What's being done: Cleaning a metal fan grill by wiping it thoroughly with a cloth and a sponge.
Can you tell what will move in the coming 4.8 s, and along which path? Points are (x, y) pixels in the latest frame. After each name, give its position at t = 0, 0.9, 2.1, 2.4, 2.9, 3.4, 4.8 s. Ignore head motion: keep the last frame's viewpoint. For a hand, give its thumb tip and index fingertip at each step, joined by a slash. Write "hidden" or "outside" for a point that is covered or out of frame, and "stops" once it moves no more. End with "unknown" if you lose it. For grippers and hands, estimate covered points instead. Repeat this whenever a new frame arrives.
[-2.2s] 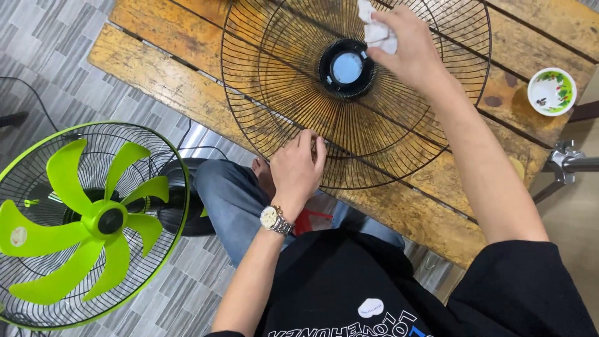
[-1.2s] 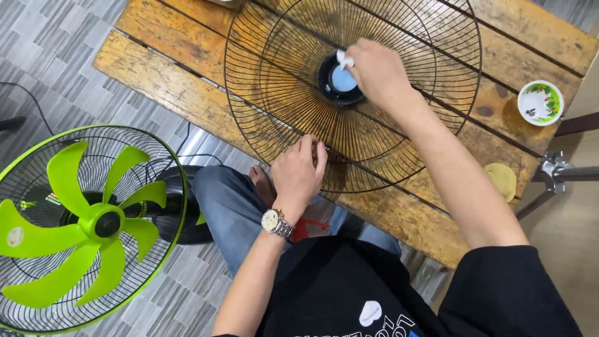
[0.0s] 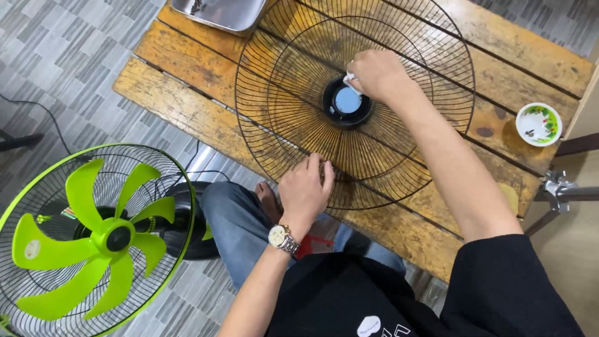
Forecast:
white cloth: (350, 81) (333, 73) (389, 128) (369, 148) (357, 150) (363, 151) (360, 165)
left hand: (325, 162)/(317, 163) (326, 163)/(318, 166) (366, 164)/(348, 130) (363, 162)/(364, 136) (366, 162)/(350, 131) (340, 150)/(344, 153) (325, 146)/(334, 158)
right hand: (348, 81)/(363, 73) (341, 78)/(345, 67) (391, 129)/(380, 122) (383, 153)/(368, 142) (369, 154)/(368, 148) (394, 141)/(393, 145) (399, 154)/(399, 161)

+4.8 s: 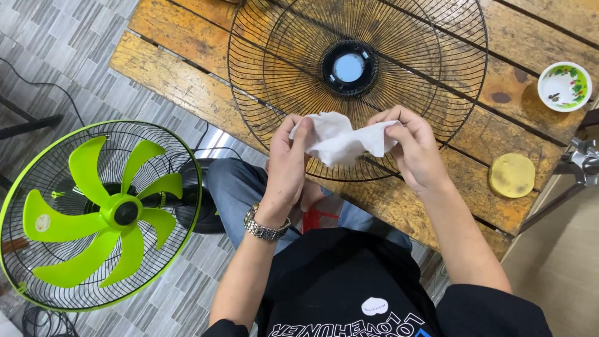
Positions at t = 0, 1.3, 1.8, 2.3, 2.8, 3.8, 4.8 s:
white cloth: (344, 139) (330, 130) (325, 141) (365, 145) (370, 151) (330, 172) (283, 153)
left hand: (304, 119)/(315, 131) (304, 135)/(308, 138) (318, 141)/(314, 130) (297, 150)/(295, 145) (334, 157)/(330, 126) (284, 161)/(261, 141) (288, 165)/(257, 147)
right hand: (387, 125)/(388, 132) (345, 122)/(339, 99) (356, 151)/(378, 98) (371, 134)/(358, 122) (368, 151)/(358, 135) (361, 184)/(327, 175) (311, 167)/(284, 169)

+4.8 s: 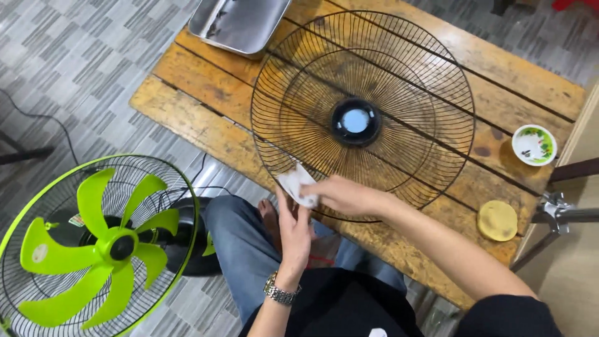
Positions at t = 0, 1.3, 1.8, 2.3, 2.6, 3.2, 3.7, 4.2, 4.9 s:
white cloth: (299, 185) (348, 192) (308, 128) (324, 190) (326, 159) (272, 165) (339, 190) (268, 159) (319, 177)
left hand: (306, 197)/(275, 178) (349, 203)/(345, 193) (306, 204)/(297, 196) (302, 194)/(304, 206) (303, 195)/(305, 207) (295, 199)/(299, 212) (298, 204)/(295, 214) (299, 204)/(298, 212) (291, 194)/(288, 208)
right hand: (325, 200)/(300, 200) (345, 205)/(347, 188) (306, 121)/(308, 115) (323, 183)/(322, 185) (329, 152)/(321, 151) (287, 167)/(269, 159) (333, 192)/(347, 195) (278, 164)/(268, 159) (326, 184)/(330, 187)

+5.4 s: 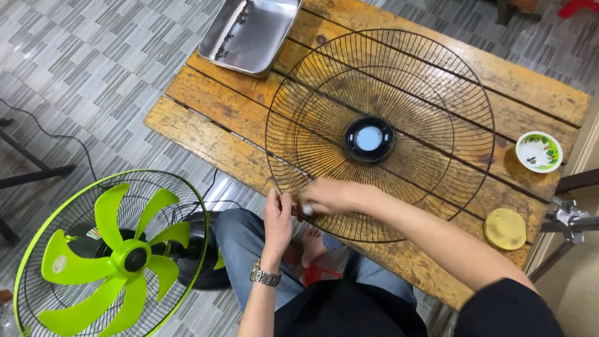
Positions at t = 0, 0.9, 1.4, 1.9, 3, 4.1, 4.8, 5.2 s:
black wire fan grill: (369, 139) (377, 148) (382, 152) (378, 149) (383, 154) (387, 163) (385, 159) (383, 160)
white cloth: (307, 208) (305, 205) (365, 239) (361, 223) (343, 219) (358, 239) (312, 163) (340, 196)
left hand: (284, 193)/(287, 203) (304, 207)/(300, 217) (299, 200)/(295, 210) (315, 216)/(312, 228) (312, 204)/(305, 219) (306, 199)/(305, 216) (308, 209)/(309, 227) (308, 208)/(308, 227)
right hand: (312, 208)/(311, 210) (310, 207)/(309, 207) (372, 242)/(372, 231) (363, 221)/(366, 221) (356, 223)/(357, 226) (366, 252)/(362, 249) (319, 175)/(319, 175) (347, 208)/(352, 209)

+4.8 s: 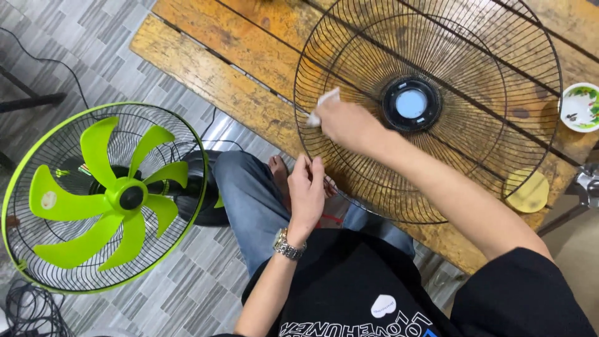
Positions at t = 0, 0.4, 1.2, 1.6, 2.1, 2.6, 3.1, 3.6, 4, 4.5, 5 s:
black wire fan grill: (411, 104) (409, 104) (410, 103) (412, 103) (414, 110) (400, 101) (394, 100) (399, 98) (399, 93) (397, 94) (400, 98)
white cloth: (322, 106) (353, 145) (357, 174) (326, 157) (394, 197) (380, 185) (386, 183) (320, 147) (390, 183) (331, 142) (340, 151)
left hand: (316, 158)/(316, 177) (316, 157)/(316, 178) (314, 159)/(312, 178) (315, 160)/(315, 174) (312, 161)/(311, 177) (320, 175)/(320, 163) (294, 144)/(289, 133) (320, 175)/(327, 166) (301, 152)/(308, 143) (324, 177)/(313, 163) (330, 176)/(303, 164)
right hand: (330, 120)/(329, 121) (360, 158)/(364, 160) (361, 184)/(363, 182) (327, 168)/(326, 169) (403, 209)/(406, 207) (382, 199)/(390, 195) (389, 196)/(397, 192) (323, 160)/(328, 157) (396, 199)/(387, 193) (341, 158)/(337, 148) (349, 164)/(352, 163)

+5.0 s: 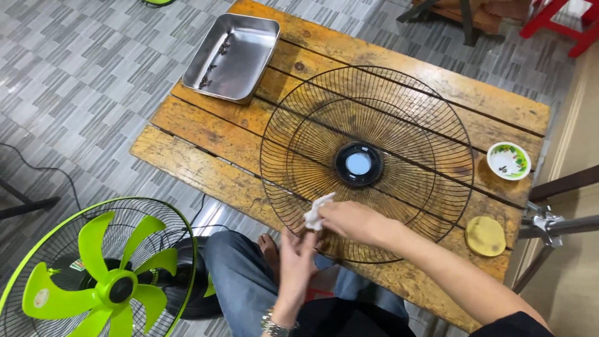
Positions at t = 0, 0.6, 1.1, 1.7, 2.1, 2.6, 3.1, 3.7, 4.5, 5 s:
black wire fan grill: (358, 164) (354, 168) (353, 168) (348, 163) (346, 165) (344, 164) (351, 164) (359, 161) (358, 165) (353, 167)
white cloth: (316, 213) (336, 201) (339, 184) (345, 202) (328, 153) (334, 183) (376, 194) (502, 183) (490, 183) (490, 183)
round yellow sponge: (486, 236) (486, 236) (486, 236) (486, 236) (486, 236) (486, 236) (486, 236) (486, 236) (497, 239) (333, 185)
left hand: (310, 237)/(286, 228) (301, 239)/(290, 221) (300, 238)/(291, 219) (305, 241)/(287, 223) (315, 242)/(295, 226) (306, 236)/(279, 223) (291, 236)/(269, 219) (288, 235)/(278, 222) (271, 216)/(262, 208) (276, 220)/(263, 200)
right hand: (325, 223)/(329, 222) (342, 212)/(343, 205) (353, 191)/(350, 189) (352, 211)/(350, 207) (332, 165)/(328, 161) (349, 193)/(341, 192) (386, 193)/(378, 190) (521, 204)/(523, 177) (509, 239)/(510, 228) (341, 180)/(335, 162)

